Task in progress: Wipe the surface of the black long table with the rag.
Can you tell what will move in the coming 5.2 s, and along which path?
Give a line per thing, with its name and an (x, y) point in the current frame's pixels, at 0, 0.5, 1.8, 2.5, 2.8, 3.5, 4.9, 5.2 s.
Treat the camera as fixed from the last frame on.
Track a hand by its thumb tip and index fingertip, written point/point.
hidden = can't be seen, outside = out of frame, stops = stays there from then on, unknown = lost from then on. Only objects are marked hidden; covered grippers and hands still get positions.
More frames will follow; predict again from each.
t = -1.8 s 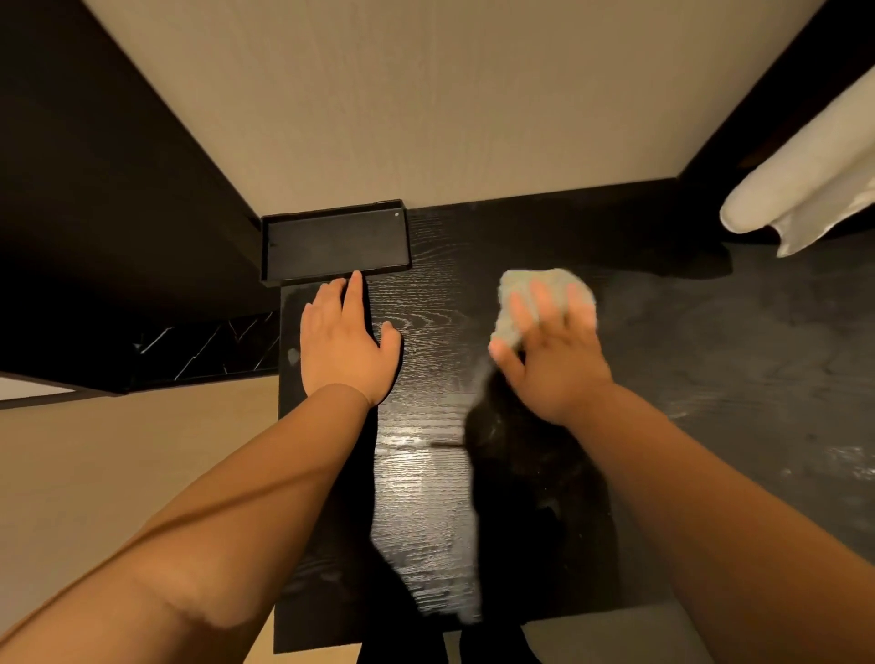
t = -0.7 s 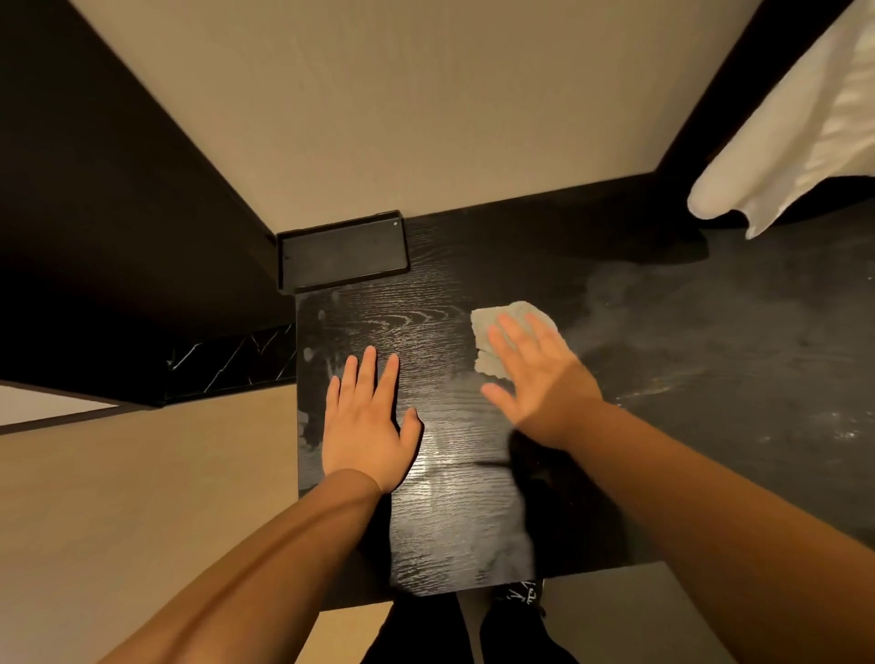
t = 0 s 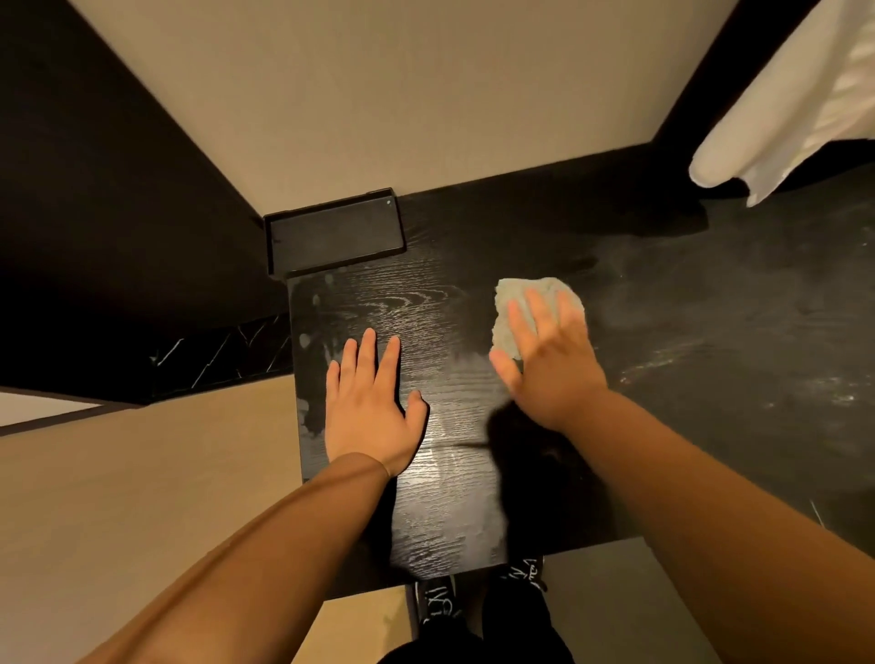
small grey rag: (536, 318) (494, 384) (563, 398) (520, 484) (547, 477) (583, 482) (634, 444) (665, 423)
left hand: (414, 391)/(391, 338) (414, 392)/(388, 339) (413, 391)/(389, 339) (416, 402)/(403, 352) (459, 464)/(438, 402) (461, 460)/(441, 398) (531, 436)/(494, 387) (531, 434)/(495, 385)
right hand: (495, 343)/(508, 311) (453, 427)/(478, 375) (509, 430)/(546, 378) (486, 542)/(505, 467) (493, 518)/(529, 455) (550, 526)/(556, 463) (625, 499)/(616, 426) (634, 476)/(625, 411)

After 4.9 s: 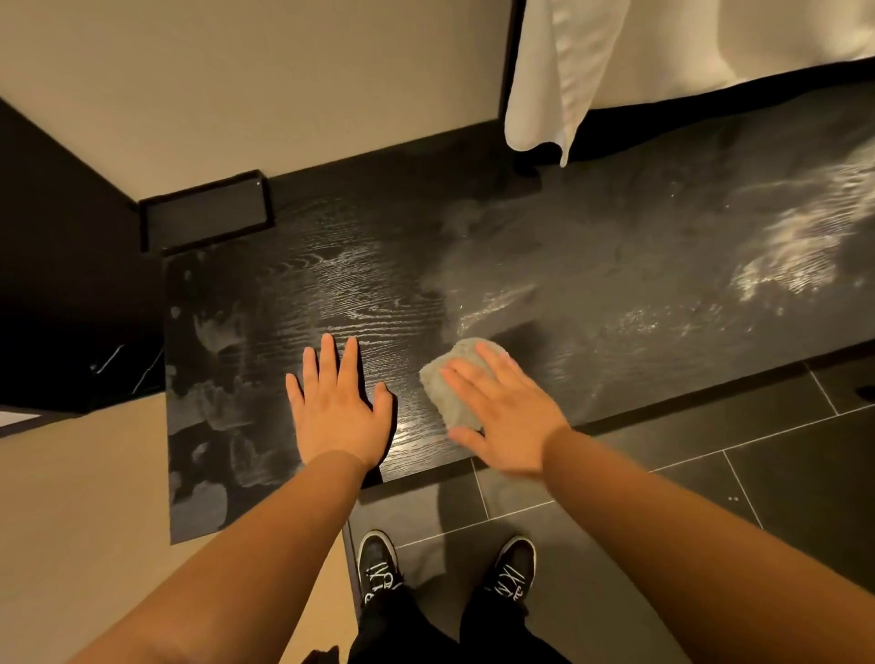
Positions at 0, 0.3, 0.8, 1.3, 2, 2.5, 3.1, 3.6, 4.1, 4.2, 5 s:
small grey rag: (463, 379) (488, 358) (467, 359) (445, 355) (508, 284) (508, 283) (467, 288) (478, 288) (456, 306) (431, 319) (495, 217)
left hand: (377, 380)/(346, 340) (378, 379)/(347, 338) (378, 378)/(347, 338) (379, 379)/(347, 338) (377, 379)/(348, 338) (378, 379)/(349, 338) (378, 379)/(349, 338) (378, 379)/(348, 337) (377, 381)/(348, 341) (379, 374)/(350, 339) (383, 292)/(367, 256)
right hand: (451, 426)/(454, 366) (456, 404)/(460, 352) (437, 407)/(437, 351) (420, 402)/(418, 354) (484, 312)/(488, 277) (480, 307)/(492, 269) (429, 326)/(434, 287) (440, 322)/(446, 281) (421, 347)/(426, 304) (410, 369)/(404, 324) (463, 229)/(479, 215)

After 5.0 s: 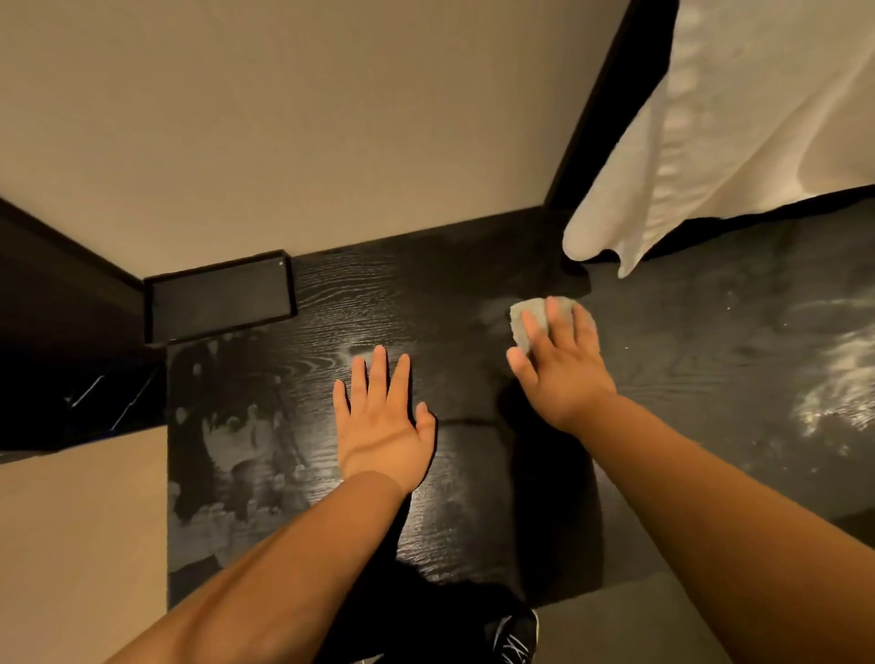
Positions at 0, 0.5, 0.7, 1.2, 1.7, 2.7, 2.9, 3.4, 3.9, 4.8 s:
small grey rag: (545, 327) (508, 335) (480, 332) (512, 321) (546, 297) (547, 242) (502, 258) (520, 231) (513, 244) (603, 287)
left hand: (419, 403)/(401, 357) (418, 405)/(399, 358) (419, 408)/(399, 360) (420, 403)/(400, 356) (420, 402)/(400, 356) (447, 342)/(422, 298) stops
right hand: (514, 345)/(524, 315) (470, 364)/(488, 326) (460, 370)/(461, 328) (493, 351)/(501, 314) (523, 321)/(537, 292) (512, 260)/(541, 224) (480, 283)/(488, 238) (491, 248)/(500, 217) (490, 257)/(493, 226) (585, 313)/(595, 276)

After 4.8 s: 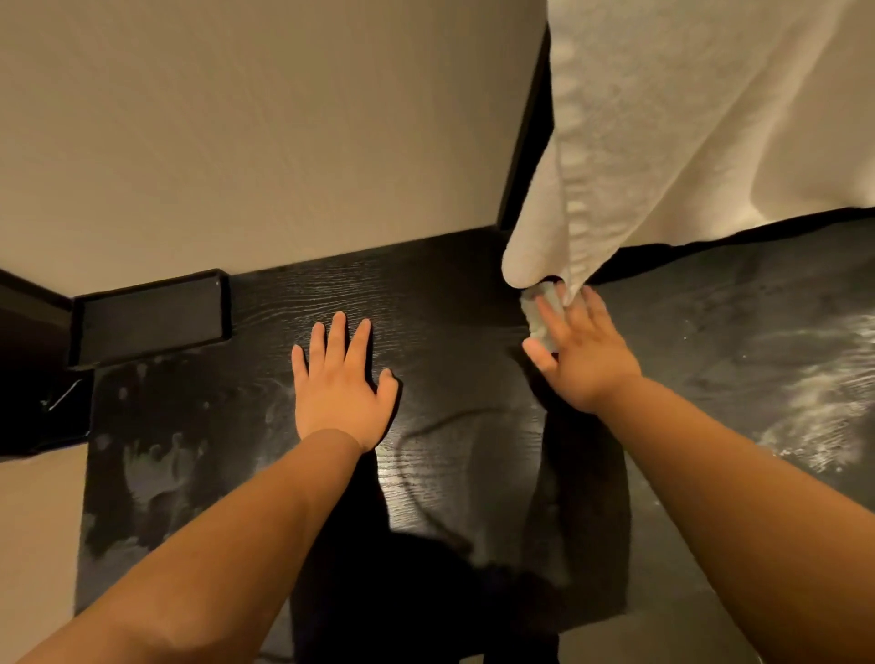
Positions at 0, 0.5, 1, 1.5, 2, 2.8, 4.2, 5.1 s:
small grey rag: (551, 314) (592, 332) (620, 302) (629, 270) (637, 271) (630, 305) (596, 365) (623, 356)
left hand: (385, 366)/(362, 319) (403, 369)/(385, 328) (510, 374)/(479, 322) (511, 373)/(480, 321) (510, 371)/(480, 320) (510, 372)/(480, 320) (498, 396)/(476, 353) (499, 456)/(478, 400)
right hand: (529, 341)/(546, 300) (565, 361)/(576, 315) (598, 326)/(598, 287) (610, 289)/(615, 258) (605, 286)/(617, 262) (613, 335)/(606, 293) (582, 407)/(564, 352) (606, 392)/(594, 344)

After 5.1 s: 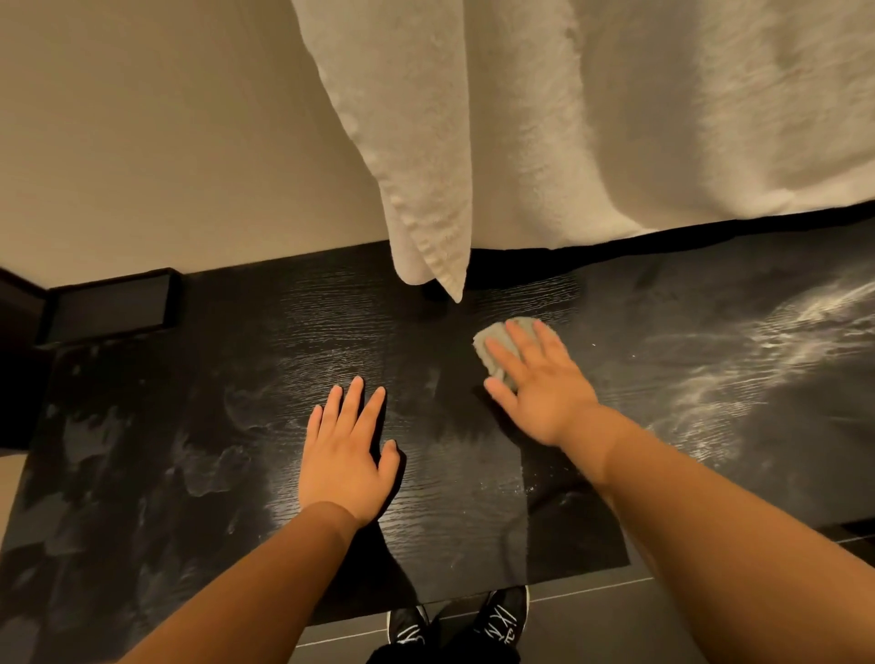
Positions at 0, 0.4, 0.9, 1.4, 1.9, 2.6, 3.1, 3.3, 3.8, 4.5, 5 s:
small grey rag: (511, 350) (501, 381) (519, 371) (489, 368) (460, 363) (457, 448) (460, 492) (491, 423) (473, 465) (404, 576) (419, 563)
left hand: (389, 437)/(378, 387) (389, 437)/(379, 387) (390, 439)/(378, 387) (391, 437)/(378, 387) (389, 437)/(378, 387) (391, 437)/(379, 386) (386, 443)/(374, 394) (380, 475)/(371, 421) (369, 522)/(364, 461) (349, 535)/(358, 481) (328, 544)/(333, 484)
right hand: (488, 381)/(493, 341) (483, 426)/(484, 378) (495, 413)/(497, 366) (468, 410)/(470, 361) (437, 407)/(439, 355) (426, 511)/(432, 436) (435, 563)/(437, 486) (455, 457)/(476, 397) (430, 512)/(455, 439) (383, 649)/(383, 561) (393, 624)/(399, 544)

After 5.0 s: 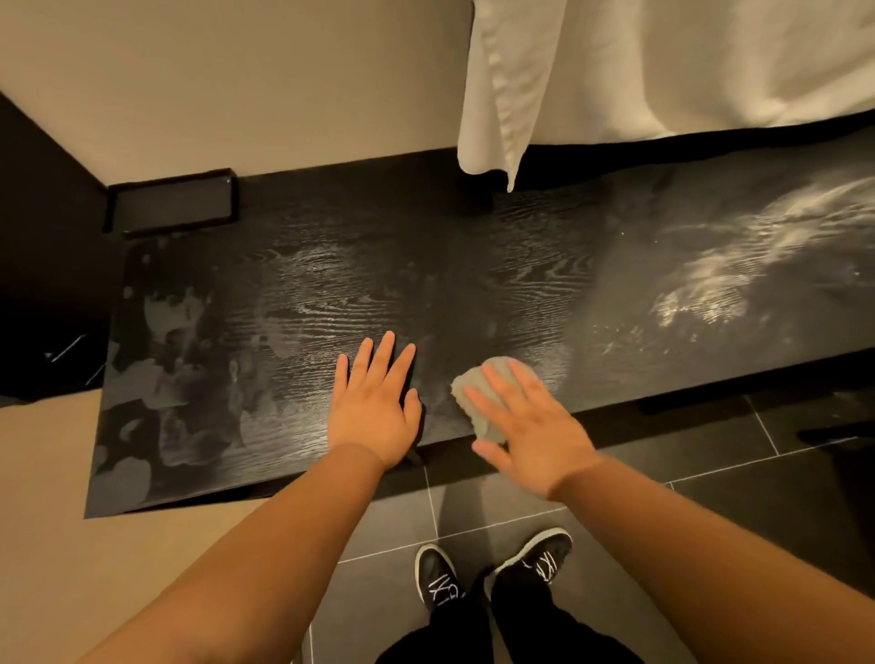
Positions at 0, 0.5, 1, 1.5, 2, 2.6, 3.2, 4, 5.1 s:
small grey rag: (492, 396) (518, 382) (581, 362) (618, 354) (662, 309) (639, 308) (586, 349) (606, 370) (685, 301)
left hand: (412, 386)/(407, 344) (416, 385)/(408, 345) (416, 385)/(405, 345) (462, 359)/(435, 325) (517, 344)/(471, 312) stops
right hand: (475, 441)/(471, 387) (501, 428)/(498, 377) (557, 393)/(561, 351) (600, 381)/(599, 342) (644, 333)/(634, 301) (609, 337)/(602, 301) (590, 399)/(562, 356) (598, 425)/(579, 366) (676, 333)/(659, 297)

